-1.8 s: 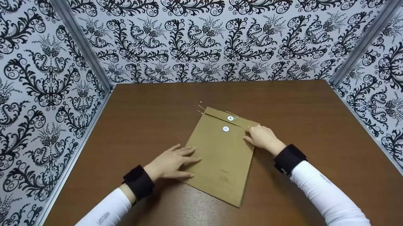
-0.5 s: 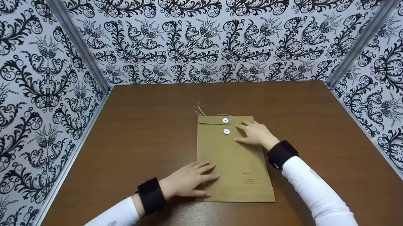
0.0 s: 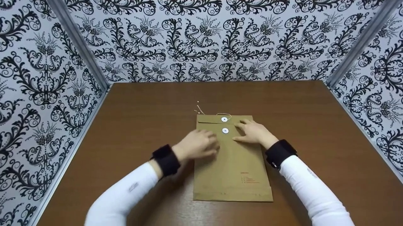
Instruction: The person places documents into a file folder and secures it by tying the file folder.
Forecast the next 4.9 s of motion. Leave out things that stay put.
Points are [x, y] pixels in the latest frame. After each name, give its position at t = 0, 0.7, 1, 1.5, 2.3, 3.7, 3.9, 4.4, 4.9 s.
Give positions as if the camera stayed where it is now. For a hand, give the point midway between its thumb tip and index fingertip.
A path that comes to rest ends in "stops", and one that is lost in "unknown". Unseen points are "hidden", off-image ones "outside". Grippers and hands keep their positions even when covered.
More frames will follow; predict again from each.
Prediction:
white closure string: [225, 114] [225, 114] [229, 114] [229, 116] [219, 121] [223, 150] [225, 152] [230, 155] [231, 155]
left hand: [218, 150] [229, 129] [227, 124] [226, 123] [220, 132] [223, 169] [224, 172] [235, 174] [237, 174]

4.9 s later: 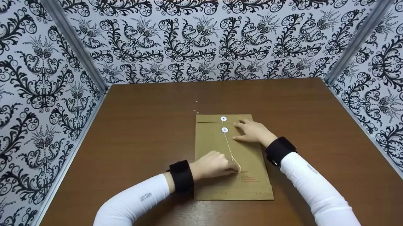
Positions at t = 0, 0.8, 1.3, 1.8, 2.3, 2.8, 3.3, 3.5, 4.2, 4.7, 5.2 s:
white closure string: [231, 154] [231, 153] [231, 153] [231, 153] [231, 153] [231, 152] [234, 150] [235, 148] [242, 143] [244, 129] [243, 123]
left hand: [237, 173] [216, 139] [218, 134] [219, 134] unknown
right hand: [235, 132] [235, 132] [235, 133] [234, 132] [230, 144] [232, 151] [235, 147] [237, 146] [243, 145] [245, 131] [244, 125]

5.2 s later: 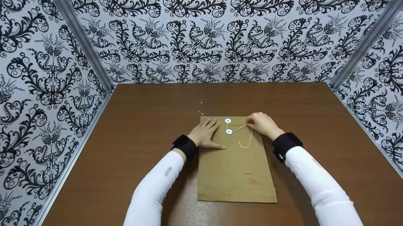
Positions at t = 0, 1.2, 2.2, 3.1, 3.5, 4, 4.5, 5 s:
white closure string: [247, 125] [237, 116] [226, 118] [224, 120] [225, 118] [233, 122] stops
right hand: [248, 127] [238, 118] [227, 117] [223, 116] [230, 119] [238, 128] [243, 133] [243, 134]

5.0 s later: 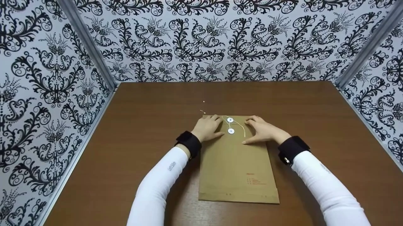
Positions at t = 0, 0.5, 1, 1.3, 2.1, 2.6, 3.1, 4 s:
white closure string: [236, 122] [235, 122] [235, 121] [234, 122] [223, 124] [221, 130] [219, 139] [228, 147]
left hand: [225, 128] [227, 127] [226, 127] [226, 127] [217, 129] [215, 137] [214, 147] [225, 161]

